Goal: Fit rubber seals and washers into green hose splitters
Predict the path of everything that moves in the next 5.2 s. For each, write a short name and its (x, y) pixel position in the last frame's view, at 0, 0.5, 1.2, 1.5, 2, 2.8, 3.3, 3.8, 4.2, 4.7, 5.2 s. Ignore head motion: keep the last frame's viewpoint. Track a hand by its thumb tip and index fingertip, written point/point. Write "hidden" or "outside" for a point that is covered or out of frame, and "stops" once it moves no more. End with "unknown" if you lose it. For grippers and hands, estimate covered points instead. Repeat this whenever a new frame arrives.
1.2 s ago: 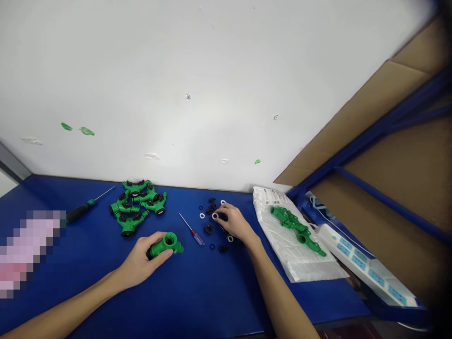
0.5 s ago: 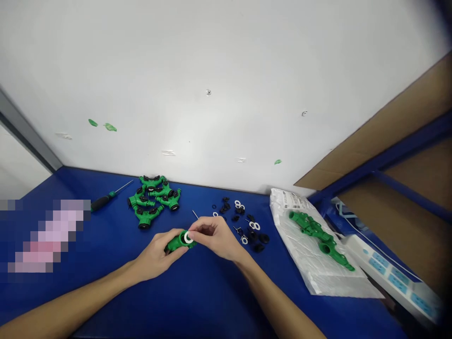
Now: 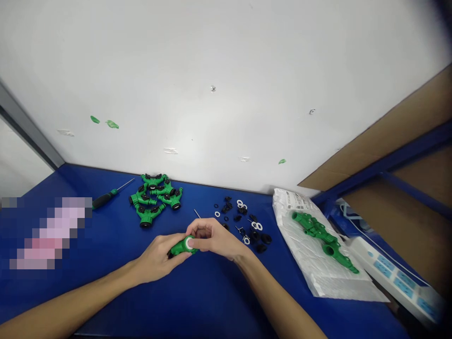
green hose splitter: (182, 247) (183, 247) (185, 248) (186, 247) (185, 251) (185, 252) (183, 253) (182, 253) (184, 256) (182, 253) (183, 251)
black threaded cap: (225, 227) (225, 227) (228, 228) (229, 228) (197, 245) (199, 248) (199, 251) (197, 247) (201, 250) stops
left hand: (189, 251)/(194, 245) (189, 251)/(194, 248) (190, 254)/(195, 247) (190, 253)/(196, 244) (192, 255)/(196, 256) (192, 257)/(191, 260) (192, 258)/(190, 261) (191, 256)/(191, 256) (191, 259)/(194, 256) stops
right hand: (185, 242)/(188, 239) (184, 244)/(188, 240) (203, 234)/(203, 230) (225, 235)/(219, 226) (195, 257)/(189, 241) (190, 258)/(194, 246) (193, 263)/(184, 247) (182, 257)/(196, 247) (189, 251)/(191, 242) (189, 256)/(193, 246) (189, 260)/(188, 247)

